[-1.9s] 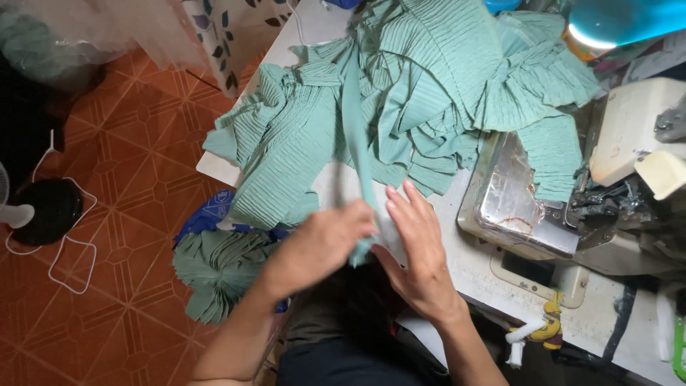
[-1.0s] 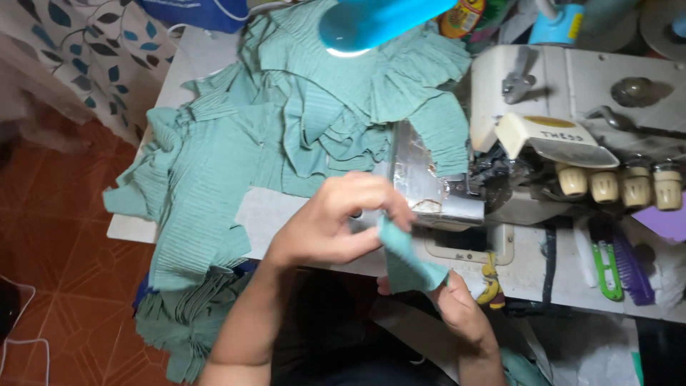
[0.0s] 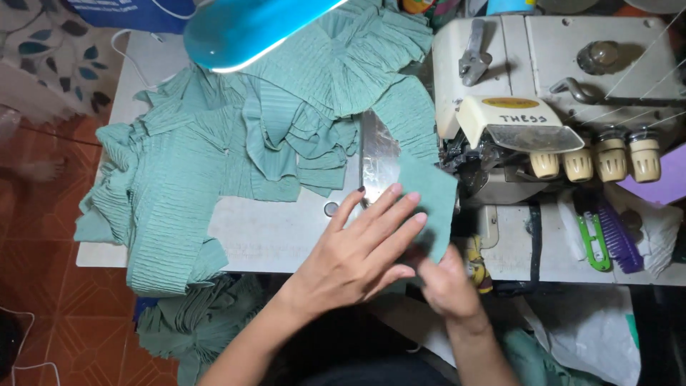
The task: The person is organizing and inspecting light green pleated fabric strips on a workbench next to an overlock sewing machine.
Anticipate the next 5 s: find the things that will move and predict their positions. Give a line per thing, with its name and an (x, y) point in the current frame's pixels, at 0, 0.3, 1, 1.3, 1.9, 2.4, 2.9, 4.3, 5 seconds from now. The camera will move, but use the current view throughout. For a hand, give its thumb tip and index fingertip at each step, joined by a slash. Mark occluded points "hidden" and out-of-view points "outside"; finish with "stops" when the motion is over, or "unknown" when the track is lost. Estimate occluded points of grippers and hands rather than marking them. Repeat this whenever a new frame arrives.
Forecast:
light green pleated fabric strip: (402, 99) (402, 99) (402, 99) (402, 99) (402, 99) (401, 96) (389, 57) hidden hidden
light green pleated fabric strip: (427, 220) (416, 245) (427, 247) (428, 251) (423, 256) (420, 240) (420, 203) (415, 144) (395, 92)
left hand: (415, 271)/(423, 216) (421, 254)/(421, 209) (431, 264)/(440, 218) (428, 257)/(437, 207) (429, 234)/(438, 186) (428, 194)/(428, 137) (418, 120)/(405, 84) (424, 171)/(422, 105) (379, 85)/(373, 37)
right hand: (407, 246)/(398, 217) (397, 283)/(383, 276) (393, 279)/(382, 270) (398, 273)/(387, 260) (407, 286)/(395, 276) (409, 297)/(450, 263) (408, 296)/(433, 267) (432, 239)/(442, 210) (434, 230)/(445, 198)

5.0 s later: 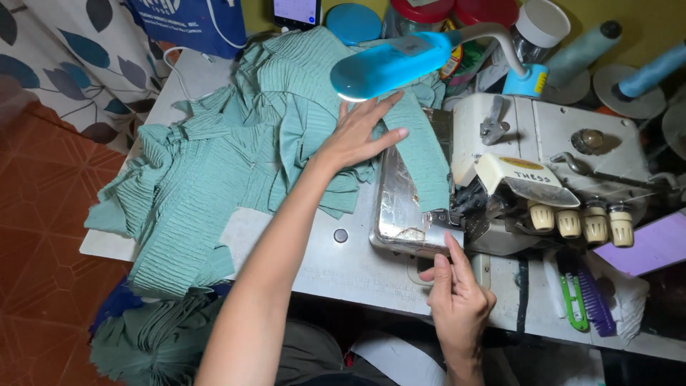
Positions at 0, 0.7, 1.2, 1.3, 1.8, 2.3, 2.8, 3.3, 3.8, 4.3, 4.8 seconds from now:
light green pleated fabric strip: (416, 139) (421, 146) (421, 146) (421, 146) (421, 146) (421, 146) (421, 146) (421, 146) (429, 126) hidden hidden
light green pleated fabric strip: hidden (187, 203) (178, 202) (175, 200) (291, 249) (427, 264) (433, 274) (431, 270) (428, 250) (429, 236) (430, 208)
left hand: (404, 131)/(402, 93) (218, 268)/(179, 263) (183, 253)/(168, 257) (168, 247)/(159, 251) (326, 374)/(306, 371) (417, 324)/(428, 280) (440, 264)/(445, 224) (438, 247)/(447, 203) (443, 205)/(442, 154) (433, 150)/(417, 117) (396, 100)/(382, 107)
right hand: (438, 262)/(450, 235) (384, 288)/(377, 270) (332, 297)/(321, 286) (318, 284)/(307, 277) (274, 190)/(250, 182) (425, 270)/(421, 253) (422, 286)/(420, 257) (419, 300)/(426, 273) (410, 315)/(437, 289) (411, 321)/(434, 297) (422, 312)/(447, 288)

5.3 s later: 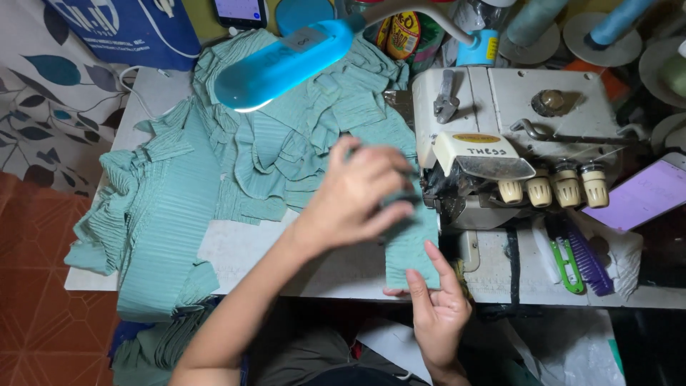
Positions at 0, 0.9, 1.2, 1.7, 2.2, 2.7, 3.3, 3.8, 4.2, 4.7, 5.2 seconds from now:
light green pleated fabric strip: (402, 177) (397, 146) (387, 134) (378, 133) (378, 133) (378, 133) (378, 133) (378, 133) (378, 133) (383, 127) hidden
light green pleated fabric strip: hidden hidden (145, 222) (145, 222) (180, 238) (313, 321) (393, 272) (401, 276) (408, 279) (406, 254) (406, 227)
left hand: (414, 209)/(407, 191) (412, 193)/(393, 120) (399, 166)/(372, 99) (185, 274)/(164, 281) (249, 303)/(260, 305) (269, 315)/(264, 310) (410, 216)/(403, 180) (391, 239)/(410, 221) (401, 246)/(417, 211) (411, 215)/(407, 162) (401, 156)/(387, 111)
right hand: (411, 272)/(426, 245) (417, 251)/(424, 222) (415, 270)/(424, 238) (383, 272)/(381, 245) (269, 310)/(257, 270) (387, 314)/(347, 299) (403, 283)/(370, 288) (390, 312)/(368, 320) (389, 319)/(375, 316) (396, 315)/(402, 294) (396, 318)/(429, 286)

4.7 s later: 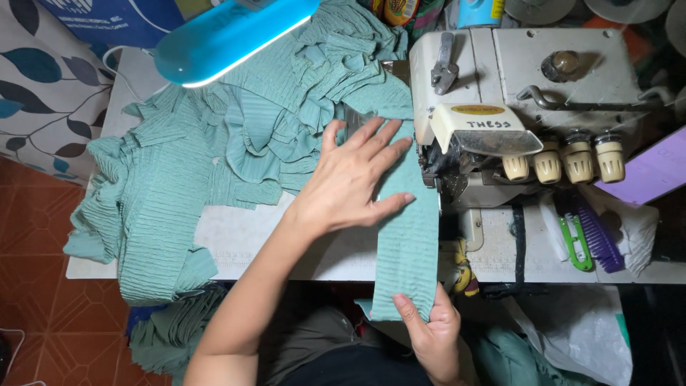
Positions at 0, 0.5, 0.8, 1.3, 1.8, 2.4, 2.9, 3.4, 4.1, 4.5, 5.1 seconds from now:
light green pleated fabric strip: (407, 236) (408, 207) (406, 189) (396, 144) (360, 102) (335, 85) (328, 88) stops
light green pleated fabric strip: hidden hidden hidden hidden hidden hidden hidden (145, 207) (147, 204) (218, 239) (389, 234)
left hand: (411, 195)/(407, 139) (400, 132)/(385, 84) (381, 91)/(351, 90) (315, 45)/(309, 56) (235, 12)/(244, 17) (235, 32)/outside (169, 192)/(148, 198) (154, 265)/(147, 274) (160, 254)/(155, 257) (266, 291)/(267, 297) (383, 327)/(383, 289)
right hand: (399, 297)/(404, 276) (398, 300)/(432, 268) (400, 298)/(427, 265) (409, 267)/(431, 236) (411, 230)/(419, 203) (408, 221)/(421, 185) (397, 257)/(395, 227) (343, 273)/(332, 255) (265, 282)/(251, 271) (211, 207)/(187, 211) (392, 215)/(369, 210)

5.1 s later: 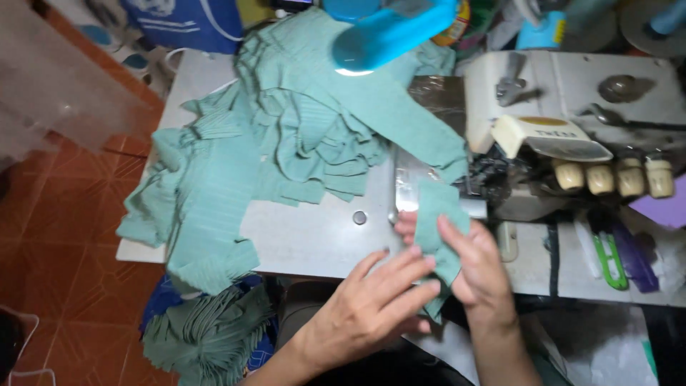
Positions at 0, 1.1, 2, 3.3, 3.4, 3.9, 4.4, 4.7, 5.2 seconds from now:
light green pleated fabric strip: (381, 102) (381, 102) (393, 66) hidden hidden hidden hidden hidden hidden
light green pleated fabric strip: (439, 236) (455, 246) (450, 198) (407, 114) (396, 104) (370, 98) stops
left hand: (434, 323)/(436, 286) (460, 223)/(466, 177) (448, 128)/(428, 83) (307, 25)/(308, 7) (301, 30)/(301, 8) (287, 95)/(277, 66) (219, 241)/(209, 248) (221, 246)/(210, 247) (249, 234)/(220, 235)
right hand: (437, 219)/(413, 215) (444, 279)/(441, 254) (440, 294)/(463, 265) (463, 223)/(464, 204) (467, 219)/(466, 200) (459, 236)/(463, 212) (421, 249)/(414, 233) (411, 264)/(403, 249) (352, 276)/(342, 264)

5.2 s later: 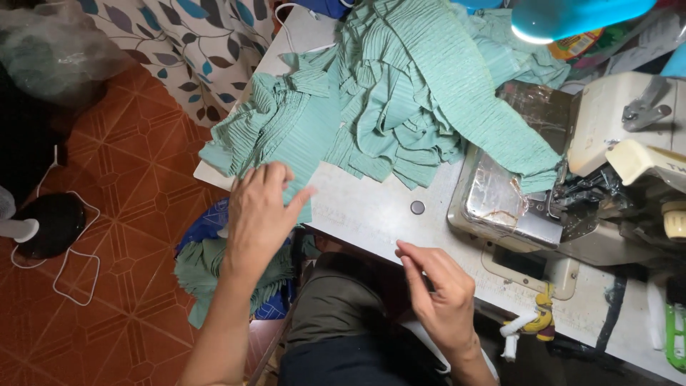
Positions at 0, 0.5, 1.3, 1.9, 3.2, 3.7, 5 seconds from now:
light green pleated fabric strip: (469, 96) (469, 96) (469, 96) (469, 96) (520, 72) hidden hidden
light green pleated fabric strip: (300, 139) (296, 139) (441, 279) (488, 277) (516, 230) (523, 199) (533, 142)
left hand: (312, 193)/(288, 185) (272, 175)/(274, 172) (448, 239)/(449, 234) (555, 213)/(536, 199) (542, 148)/(543, 96) (515, 83)/(518, 70) (537, 177)/(532, 116)
right hand: (404, 260)/(398, 246) (409, 252)/(403, 237) (449, 308)/(445, 303) (451, 319)/(451, 296) (470, 312)/(510, 294) (484, 306)/(526, 289) (534, 245)/(552, 223)

